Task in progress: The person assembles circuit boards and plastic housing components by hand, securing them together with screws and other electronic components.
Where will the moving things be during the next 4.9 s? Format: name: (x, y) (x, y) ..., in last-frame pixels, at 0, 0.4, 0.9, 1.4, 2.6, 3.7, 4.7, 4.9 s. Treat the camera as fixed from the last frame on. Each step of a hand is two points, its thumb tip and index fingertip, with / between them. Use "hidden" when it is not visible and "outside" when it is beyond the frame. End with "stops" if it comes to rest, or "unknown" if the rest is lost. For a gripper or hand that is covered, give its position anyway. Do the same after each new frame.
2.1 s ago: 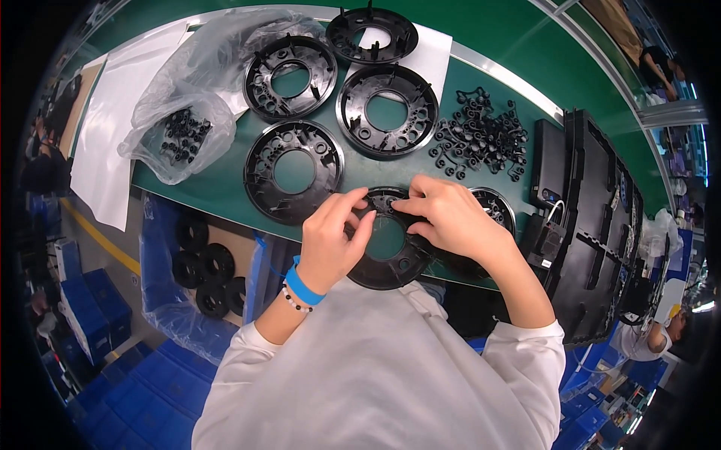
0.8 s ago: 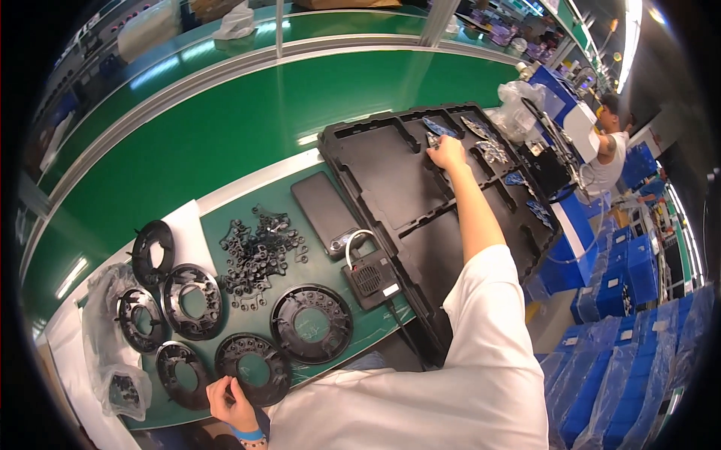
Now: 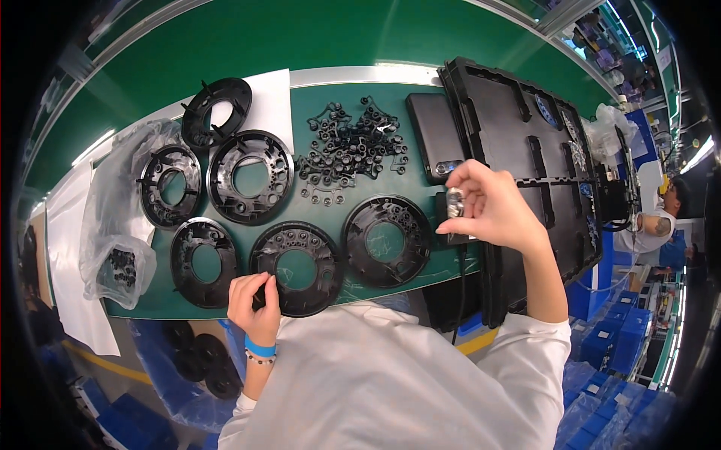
curved blue circuit board: (455, 204) (427, 216) (432, 211) (443, 214) (409, 227) (408, 210) (402, 210) (400, 209)
right hand: (445, 224)/(463, 198) (425, 217)/(433, 207) (428, 204)/(435, 199) (443, 225)/(443, 210) (411, 220)/(401, 201) (411, 194)/(392, 188) (409, 222)/(406, 205) (407, 220)/(404, 204)

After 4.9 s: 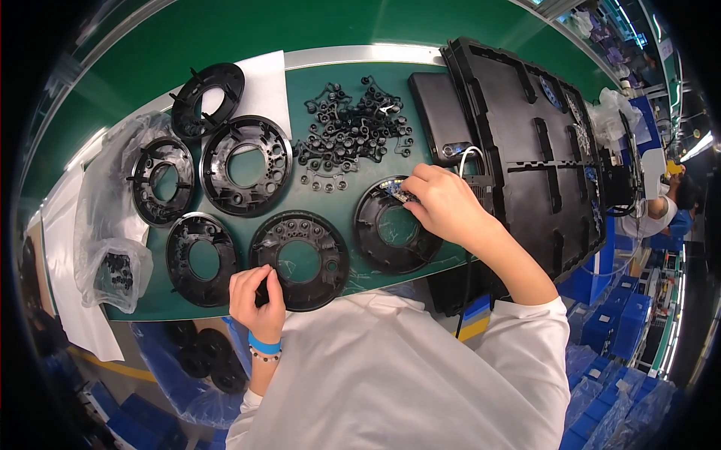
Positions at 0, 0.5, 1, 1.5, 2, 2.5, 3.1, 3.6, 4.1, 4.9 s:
black plastic ring housing: (299, 261) (299, 261) (299, 261) (299, 261) (299, 261) (299, 261) (305, 262) (327, 256) (350, 252) (353, 256)
black plastic ring housing: (398, 225) (400, 219) (400, 218) (399, 218) (399, 209) (402, 146) (354, 30) (299, 24) stops
curved blue circuit board: (404, 195) (411, 189) (410, 187) (418, 195) (420, 188) (421, 109) (353, 12) (303, 8) stops
curved blue circuit board: (551, 92) (551, 92) (551, 92) (551, 92) (551, 92) (551, 92) (551, 92) (551, 92) (547, 90) (351, 219)
right hand: (411, 205)/(408, 189) (416, 201)/(418, 189) (416, 200)/(419, 189) (447, 247)/(448, 223) (422, 254)/(421, 243) (450, 193)/(455, 190) (381, 26)/(380, 26) (517, 48)/(517, 47) (542, 93)/(549, 87) (342, 216)/(335, 209)

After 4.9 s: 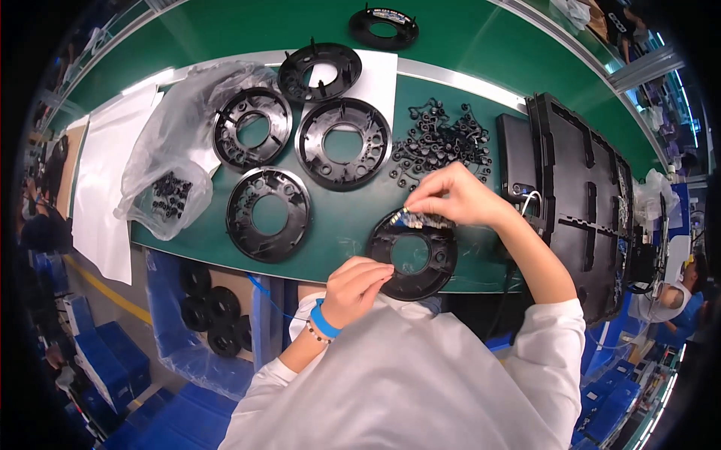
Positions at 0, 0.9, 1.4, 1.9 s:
curved blue circuit board: (421, 220) (397, 227) (398, 228) (405, 228)
right hand: (412, 216)/(407, 208) (415, 245)/(406, 221) (422, 238)/(412, 222) (425, 245)/(420, 233)

